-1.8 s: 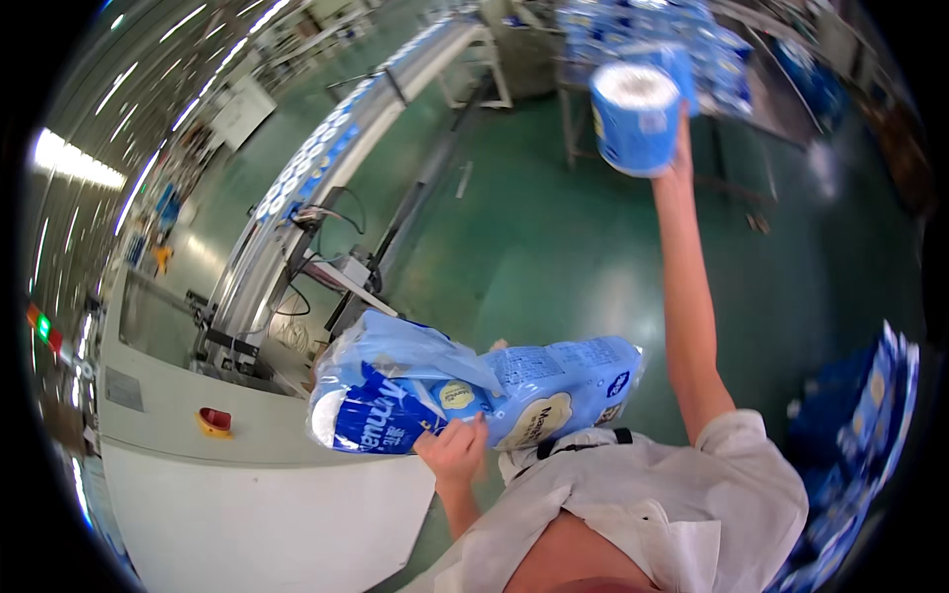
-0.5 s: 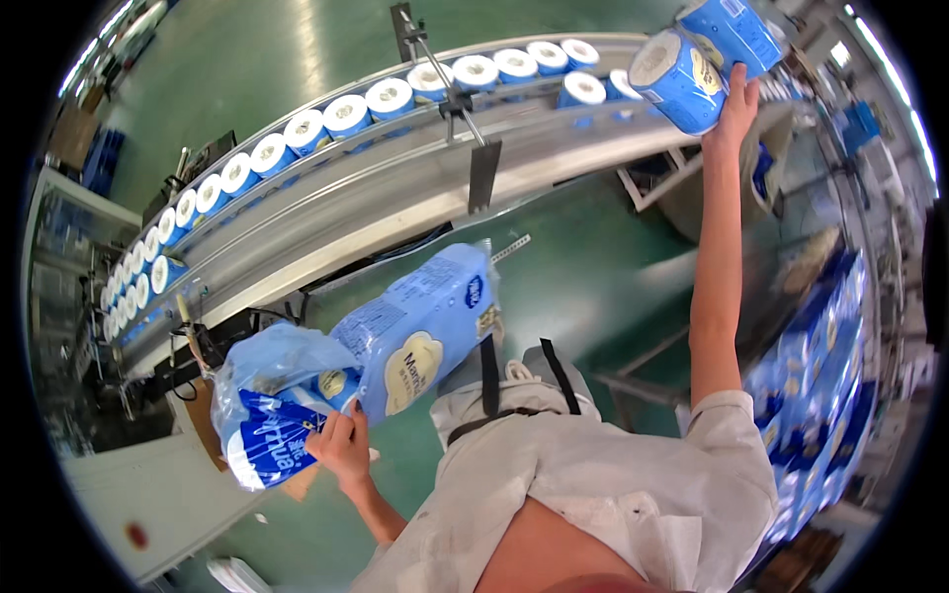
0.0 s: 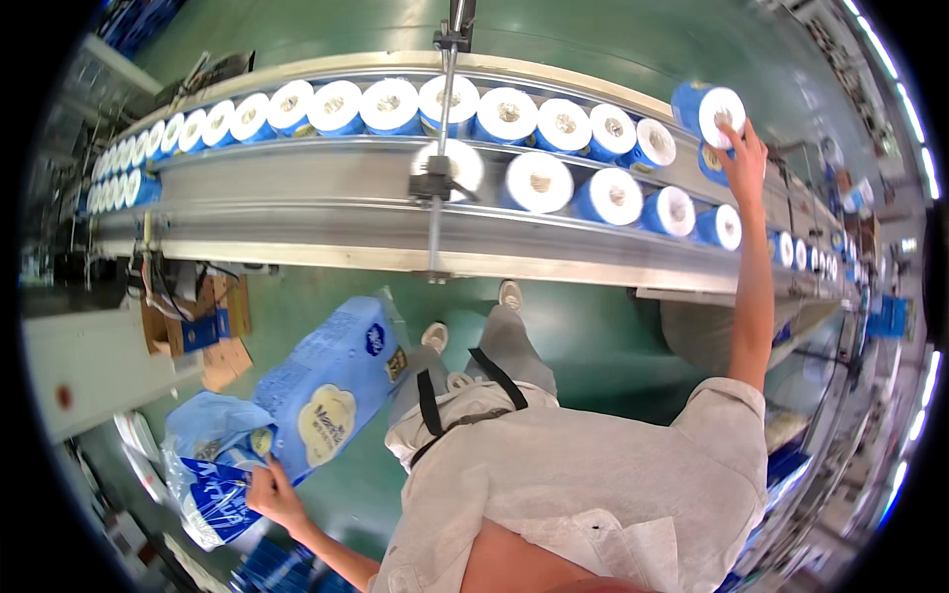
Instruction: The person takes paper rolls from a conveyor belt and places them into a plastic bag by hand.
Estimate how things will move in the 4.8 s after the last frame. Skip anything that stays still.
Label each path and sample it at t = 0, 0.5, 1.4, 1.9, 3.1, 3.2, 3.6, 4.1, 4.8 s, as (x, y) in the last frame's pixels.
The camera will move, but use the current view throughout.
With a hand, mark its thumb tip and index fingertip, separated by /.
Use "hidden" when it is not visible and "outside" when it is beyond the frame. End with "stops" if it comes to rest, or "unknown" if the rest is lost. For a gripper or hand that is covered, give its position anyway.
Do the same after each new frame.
blue plastic toilet roll bag: (289, 423) (414, 472) (739, 573) (763, 548) outside outside outside (720, 581) (753, 587)
pair of blue-wrapped paper rolls: (712, 126) (711, 162) hidden hidden hidden hidden hidden hidden hidden
left hand: (266, 455)/(274, 480) (349, 542)/(370, 560) (731, 537)/(751, 538) (816, 548)/(813, 549) outside outside (763, 570)/(757, 565) (769, 546)/(757, 547) (792, 538)/(792, 541)
right hand: (713, 146)/(722, 125) (713, 184)/(711, 162) (696, 417)/(621, 425) (744, 488)/(708, 508) outside outside outside outside outside

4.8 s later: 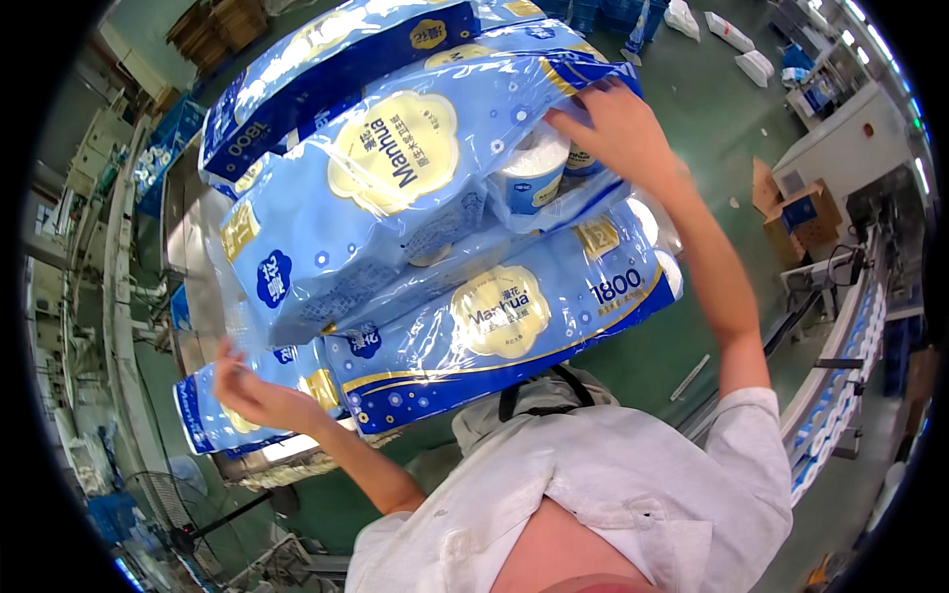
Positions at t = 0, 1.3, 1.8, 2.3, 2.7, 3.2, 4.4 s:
blue plastic toilet roll bag: (415, 185) (722, 204) stops
pair of blue-wrapped paper rolls: (549, 166) (752, 369) (738, 548) (659, 581) (692, 564) (684, 559) hidden
left hand: (239, 365)/(229, 356) (704, 310)/(720, 295) (770, 419)/(765, 414) (758, 361)/(760, 360) (767, 355)/(765, 354) (801, 294)/(803, 294) (801, 228)/(800, 230)
right hand: (551, 118)/(572, 100) (754, 383)/(747, 363) (734, 556)/(725, 568) (675, 587)/outside (688, 561)/(698, 583) (709, 560)/(690, 582) (870, 341)/(874, 350)

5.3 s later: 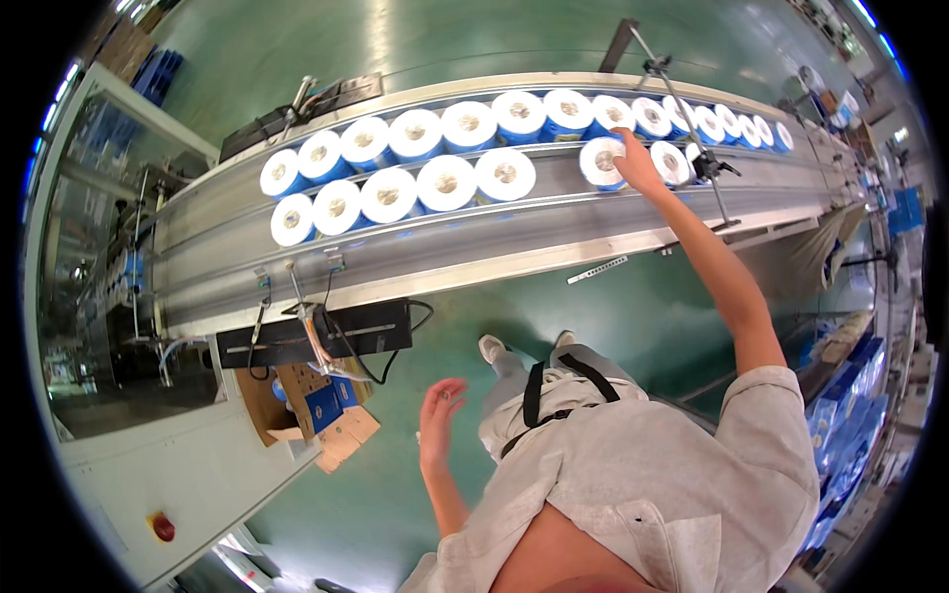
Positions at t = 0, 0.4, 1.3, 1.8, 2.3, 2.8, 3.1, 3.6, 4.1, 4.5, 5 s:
blue plastic toilet roll bag: (879, 428) (879, 428) (879, 428) (882, 431) (883, 435) (881, 434) (872, 439) (870, 441) (853, 445) (889, 439) (873, 431)
pair of blue-wrapped paper rolls: (635, 163) (745, 186) hidden hidden hidden hidden hidden hidden hidden hidden hidden
pair of blue-wrapped paper rolls: hidden hidden hidden hidden hidden hidden (867, 437) (867, 437) (875, 397) (872, 392) (870, 389)
left hand: (447, 393)/(452, 380) (575, 358)/(573, 323) (830, 308)/(825, 312) (883, 396)/(882, 400) (869, 435)/(867, 439) (868, 433)/(866, 432) (868, 462)/(867, 461) (868, 492)/(863, 483) (851, 491)/(848, 489) (882, 420)/(880, 431) (863, 422)/(858, 431)
right hand: (614, 160)/(611, 134) (673, 243)/(681, 213) (858, 436)/(864, 438) (867, 427)/(864, 432) (867, 425)/(867, 428) (869, 420)/(868, 423) (863, 399)/(862, 403) (848, 393)/(845, 394) (863, 389)/(869, 402) (858, 393)/(861, 403) (866, 390)/(852, 406)

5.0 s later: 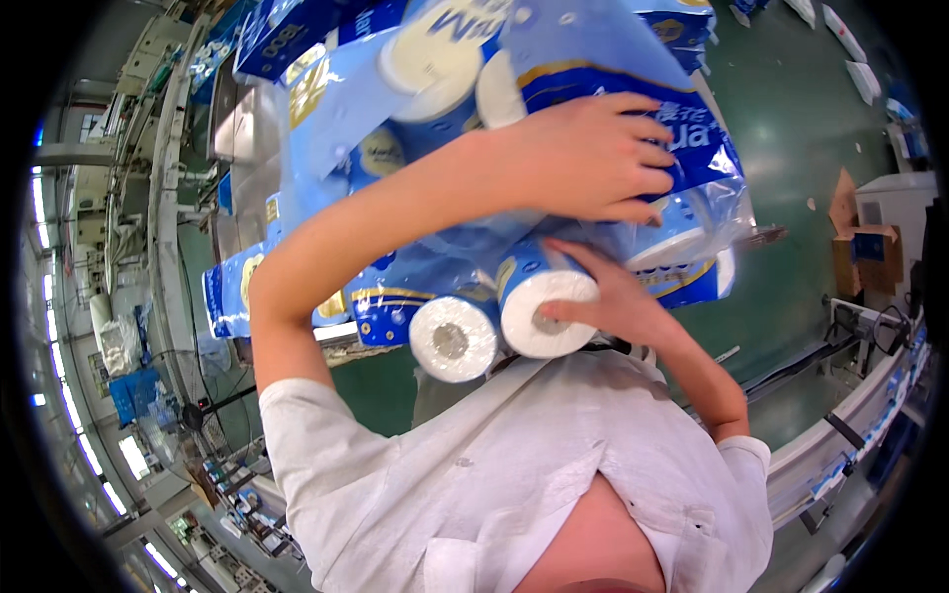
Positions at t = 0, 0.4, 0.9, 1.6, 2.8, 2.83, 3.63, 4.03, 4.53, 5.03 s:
blue plastic toilet roll bag: (504, 126) (465, 151) (537, 151) (698, 389) (518, 196) (518, 196) (464, 144) (478, 140) (528, 133) (564, 63)
pair of blue-wrapped paper rolls: (501, 314) (480, 318) (494, 298) (687, 592) hidden hidden hidden hidden hidden hidden
pair of blue-wrapped paper rolls: (467, 92) (467, 92) (467, 92) (467, 92) (467, 92) (467, 92) (471, 141) (487, 141) (479, 136) (702, 410)
left hand: (647, 217)/(659, 181) (646, 208)/(642, 176) (602, 157)/(620, 141) (725, 396)/(749, 400) (547, 315)/(567, 294) (526, 303)/(544, 280) (509, 259)/(514, 241) (545, 322)/(557, 312) (563, 360)/(580, 360) (610, 407)/(618, 406)
right hand: (546, 314)/(554, 246) (484, 343)/(496, 295) (476, 331)/(488, 306) (671, 573)/(662, 581) (647, 360)/(644, 320) (624, 337)/(626, 292) (516, 109)/(426, 94) (516, 131)/(468, 109) (468, 154)/(476, 101) (739, 458)/(738, 432)

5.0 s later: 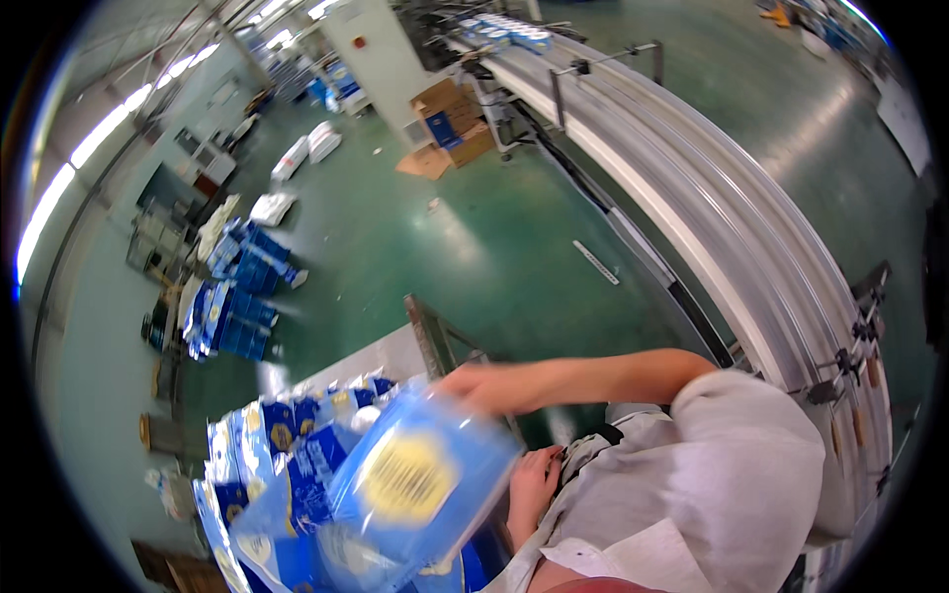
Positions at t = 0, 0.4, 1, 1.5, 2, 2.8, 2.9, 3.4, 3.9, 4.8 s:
blue plastic toilet roll bag: (304, 511) (361, 534) (361, 534) (361, 534) (361, 534) (361, 534) (358, 532) (361, 538) (320, 511) (368, 512)
pair of blue-wrapped paper rolls: (408, 489) (817, 233) (799, 261) (728, 213) (609, 172) (609, 172) (609, 172) (609, 172) hidden hidden
pair of blue-wrapped paper rolls: (388, 472) (388, 472) (388, 472) (388, 472) (388, 472) (388, 472) (388, 472) (407, 518) (442, 516) (740, 210)
left hand: (556, 461)/(557, 453) (579, 401)/(581, 394) (555, 413)/(557, 404) (548, 417)/(548, 407) (527, 460)/(526, 449) (439, 519)/(417, 513) (401, 522)/(375, 516) (410, 564)/(396, 558) (396, 539)/(376, 533) (420, 538)/(415, 530)
right hand: (447, 433)/(435, 436) (797, 261)/(810, 264) (795, 283)/(814, 277) (752, 206)/(757, 214) (676, 178)/(680, 185) (557, 240)/(546, 237) (502, 374)/(483, 381) (424, 507)/(407, 499) (477, 549)/(427, 527) (730, 186)/(733, 176)

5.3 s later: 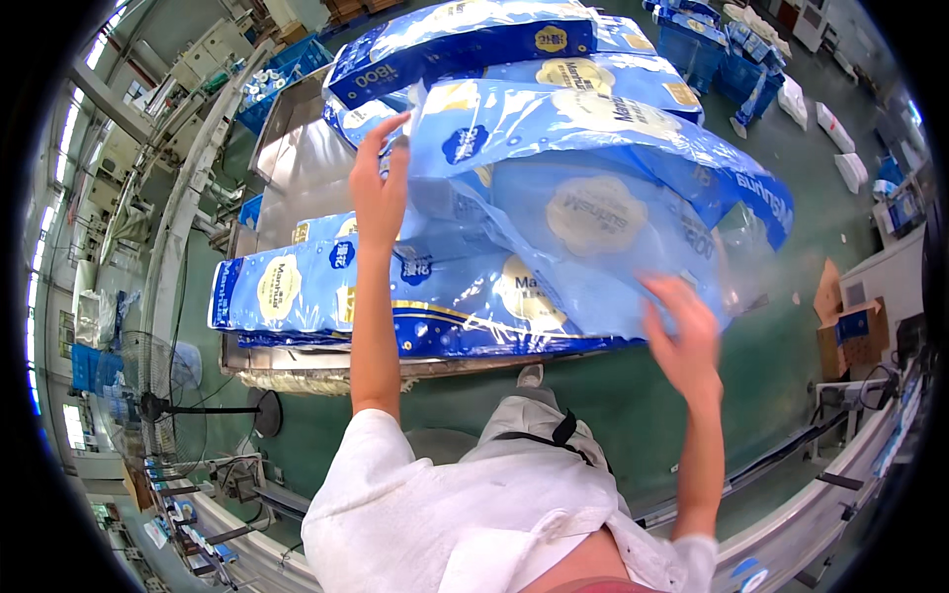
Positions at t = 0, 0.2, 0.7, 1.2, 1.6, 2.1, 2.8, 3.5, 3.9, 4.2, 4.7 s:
blue plastic toilet roll bag: (586, 200) (586, 204) (602, 231) (579, 184) (535, 168) (584, 201) (656, 289) (699, 334) (713, 385) (664, 434) (474, 551)
blue-wrapped paper roll: (463, 190) (463, 190) (552, 212) (783, 552) outside (781, 570) (781, 570) hidden hidden hidden hidden
blue-wrapped paper roll: hidden hidden hidden hidden hidden hidden (824, 514) outside outside stops
left hand: (409, 147)/(404, 124) (421, 136)/(404, 119) (393, 154)/(386, 152) (462, 227)/(461, 210) (440, 161)/(436, 147) (410, 151)/(412, 136) (601, 177)/(597, 156) (784, 322)/(793, 312) (752, 419)/(757, 408) (690, 582)/(690, 587) (602, 517)/(606, 522)
right hand: (663, 311)/(660, 278) (515, 192)/(523, 148) (521, 256)/(558, 190) (761, 571)/(770, 566) outside (715, 369)/(710, 345) (757, 508)/(787, 491) outside outside (637, 453)/(650, 438) (429, 572)/(442, 584)

